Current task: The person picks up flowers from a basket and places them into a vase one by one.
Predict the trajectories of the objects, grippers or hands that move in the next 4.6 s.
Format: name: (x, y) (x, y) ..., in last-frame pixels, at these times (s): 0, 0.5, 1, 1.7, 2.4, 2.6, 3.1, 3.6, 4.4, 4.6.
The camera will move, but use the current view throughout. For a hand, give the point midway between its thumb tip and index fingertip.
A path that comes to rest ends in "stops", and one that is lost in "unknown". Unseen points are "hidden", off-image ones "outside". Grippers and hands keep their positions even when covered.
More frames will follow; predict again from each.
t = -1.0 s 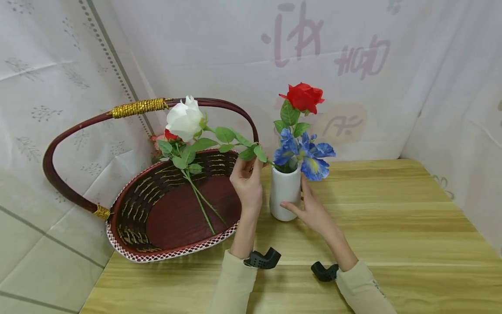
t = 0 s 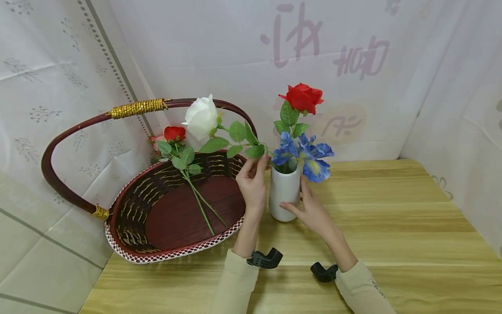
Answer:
white rose with leafy stem: (225, 129) (235, 124) (239, 124) (238, 126) (252, 126) (248, 127) (251, 126) (258, 126) (251, 131) (253, 132)
left hand: (261, 155) (264, 157) (264, 155) (267, 159) (271, 160) (271, 160) (272, 159) (277, 161) (269, 157) (269, 158)

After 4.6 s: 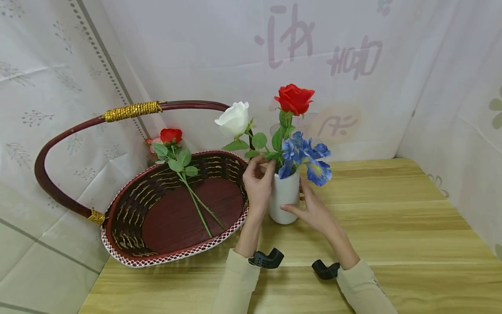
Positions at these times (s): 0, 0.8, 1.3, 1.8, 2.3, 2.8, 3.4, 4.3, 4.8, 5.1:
left hand: (265, 159) (266, 160) (264, 158) (262, 158) (264, 159) (263, 161) (258, 163) (259, 172) (250, 174) (246, 177)

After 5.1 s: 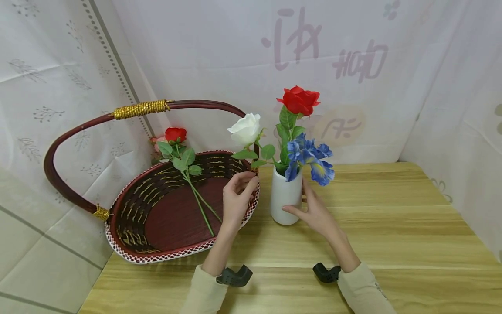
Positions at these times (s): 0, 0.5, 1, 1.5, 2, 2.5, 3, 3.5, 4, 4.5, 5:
left hand: (250, 177) (236, 176) (218, 176) (195, 171) (180, 170) (172, 173) (166, 169) (169, 173) (177, 177) (181, 178) (174, 178)

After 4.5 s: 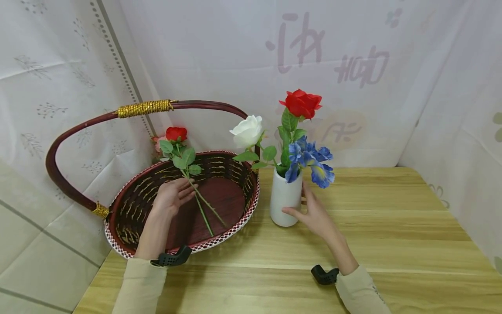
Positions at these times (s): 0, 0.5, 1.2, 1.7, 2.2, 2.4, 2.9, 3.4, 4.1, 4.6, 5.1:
pink flower sprig with bud: (180, 167) (179, 169) (176, 165) (174, 159) (173, 153) (173, 151) (173, 148) (170, 147) (161, 152) stops
left hand: (181, 177) (174, 177) (178, 172) (179, 170) (181, 165) (181, 164) (179, 161) (179, 158) (172, 161) (181, 165) (192, 169)

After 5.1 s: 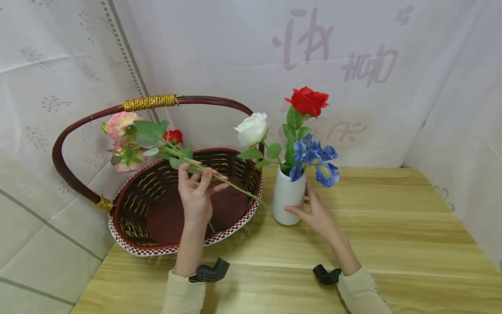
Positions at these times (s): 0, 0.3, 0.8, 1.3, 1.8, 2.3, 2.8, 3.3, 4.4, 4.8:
pink flower sprig with bud: (168, 150) (167, 153) (160, 157) (153, 156) (138, 149) (145, 137) (140, 133) (134, 134) (169, 131) (179, 129)
left hand: (196, 166) (199, 167) (204, 169) (201, 170) (208, 170) (210, 163) (209, 154) (207, 152) (237, 151) (248, 152)

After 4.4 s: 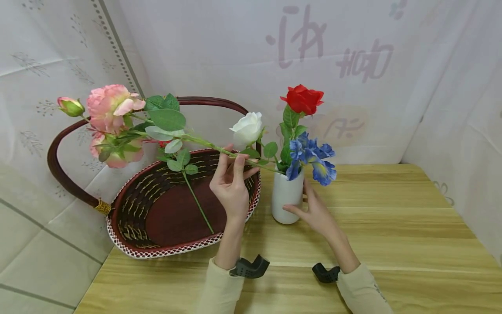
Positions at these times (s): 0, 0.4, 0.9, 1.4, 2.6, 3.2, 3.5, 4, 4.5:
pink flower sprig with bud: (163, 133) (174, 131) (189, 130) (194, 131) (206, 136) (204, 145) (200, 154) (199, 152) (197, 157)
left hand: (233, 152) (243, 152) (255, 151) (258, 152) (271, 160) (270, 163) (268, 162) (265, 161) (235, 153)

